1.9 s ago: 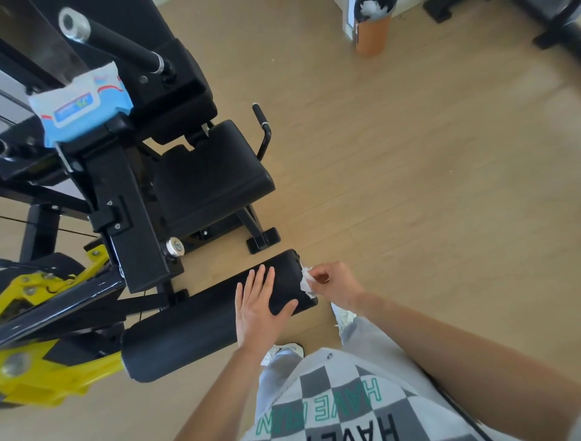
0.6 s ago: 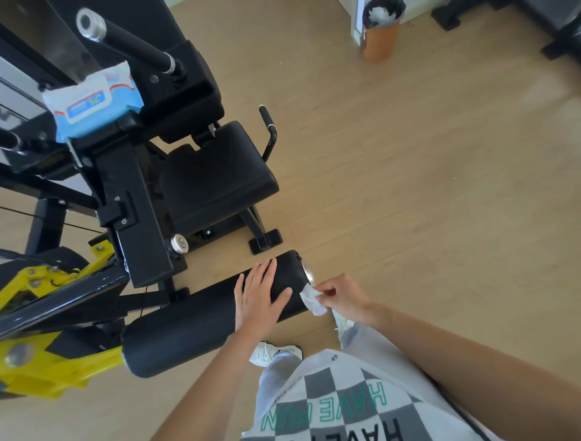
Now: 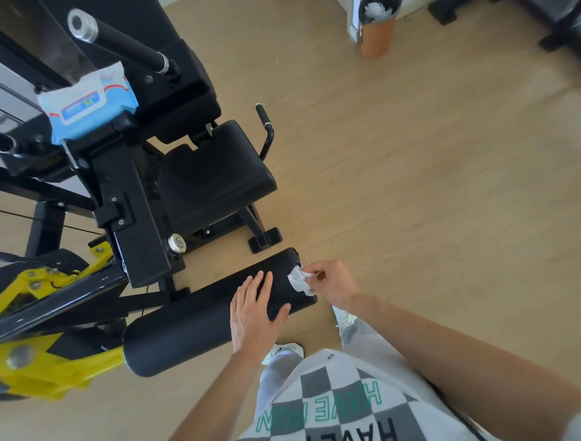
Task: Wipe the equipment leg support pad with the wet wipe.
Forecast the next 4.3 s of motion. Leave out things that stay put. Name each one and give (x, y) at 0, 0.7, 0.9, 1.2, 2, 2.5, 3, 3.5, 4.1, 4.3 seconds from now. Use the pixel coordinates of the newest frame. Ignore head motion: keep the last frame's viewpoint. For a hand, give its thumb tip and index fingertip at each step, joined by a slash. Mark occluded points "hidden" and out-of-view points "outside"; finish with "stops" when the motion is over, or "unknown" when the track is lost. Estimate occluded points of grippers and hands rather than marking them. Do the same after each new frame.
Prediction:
white wet wipe: (300, 280) (316, 276) (307, 285) (319, 300) (298, 269) (259, 277) (210, 295) (150, 327) (157, 324) (136, 340)
left hand: (286, 304)/(267, 276) (287, 282)/(264, 252) (287, 281)/(265, 252) (285, 282)/(267, 256) (282, 301)/(269, 273) (226, 306)/(202, 295) (170, 336)/(156, 325) (148, 353)/(134, 336) (141, 355)/(130, 335) (132, 353)/(122, 329)
right hand: (311, 280)/(304, 272) (325, 274)/(316, 262) (311, 286)/(307, 285) (329, 295)/(323, 295) (307, 270)/(304, 262) (267, 289)/(247, 279) (218, 308)/(201, 294) (157, 337)/(138, 318) (157, 340)/(154, 326) (144, 341)/(130, 335)

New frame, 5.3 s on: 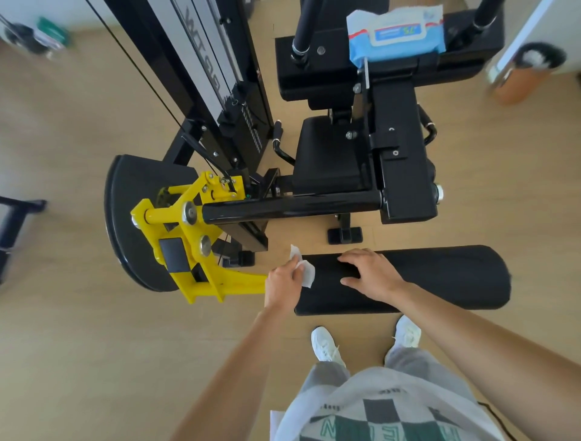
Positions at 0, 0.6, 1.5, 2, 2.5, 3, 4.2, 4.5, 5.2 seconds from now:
white wet wipe: (303, 269) (304, 274) (308, 265) (302, 274) (301, 280) (317, 279) (326, 274) (324, 274) (321, 268)
left hand: (298, 262)/(299, 251) (296, 266)/(291, 253) (297, 255)/(300, 269) (291, 268)/(289, 278) (293, 280)/(294, 279) (302, 274)/(303, 265) (303, 294)/(296, 267) (302, 293)/(299, 272) (301, 274)/(296, 259)
right hand: (343, 278)/(338, 254) (343, 275)/(339, 252) (328, 288)/(326, 256) (330, 290)/(326, 254) (330, 288)/(327, 252) (325, 285)/(321, 285) (325, 272)/(322, 271) (322, 282)/(319, 276) (324, 296)/(313, 279)

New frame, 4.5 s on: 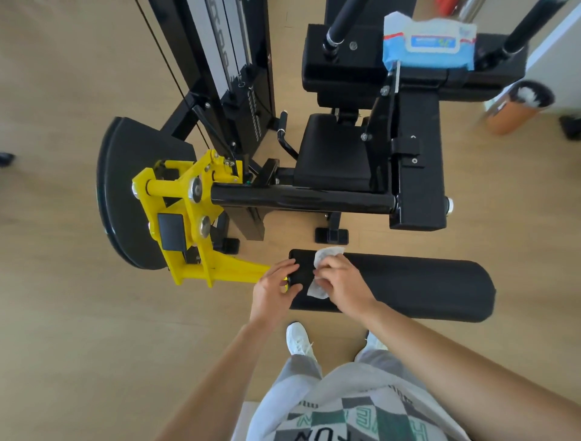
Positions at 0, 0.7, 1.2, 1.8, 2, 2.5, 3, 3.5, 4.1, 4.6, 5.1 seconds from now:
white wet wipe: (322, 271) (319, 265) (332, 264) (302, 257) (310, 257) (287, 272) (291, 264) (281, 262) (282, 258) (289, 254) (282, 265)
left hand: (298, 286)/(297, 265) (299, 268)/(295, 252) (298, 260)/(300, 249) (305, 267)/(298, 255) (312, 268)/(308, 258) (280, 280)/(285, 270) (296, 267)/(289, 260) (280, 268)/(281, 267) (283, 266)/(289, 281) (286, 262)/(293, 262) (285, 271)/(284, 268)
right hand: (320, 279)/(316, 272) (318, 293)/(310, 275) (327, 280)/(322, 258) (354, 279)/(358, 253) (353, 275)/(356, 250) (326, 296)/(327, 251) (329, 306)/(327, 263) (328, 294)/(326, 252) (310, 299)/(321, 246) (324, 298)/(323, 251) (324, 292)/(326, 248)

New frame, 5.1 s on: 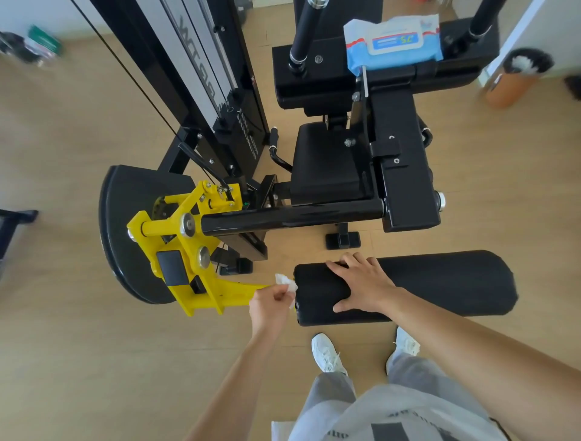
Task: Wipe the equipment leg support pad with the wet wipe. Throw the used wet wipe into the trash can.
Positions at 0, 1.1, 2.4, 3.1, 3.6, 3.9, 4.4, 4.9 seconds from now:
white wet wipe: (286, 284) (406, 286) (519, 278) (555, 289) outside outside outside outside
left hand: (289, 289)/(288, 286) (395, 287)/(397, 285) (491, 285)/(471, 265) (508, 254)/(498, 238) outside outside outside outside
right hand: (331, 305)/(327, 259) (410, 288)/(406, 279) (515, 280)/(519, 282) (555, 289)/(557, 285) outside outside outside outside

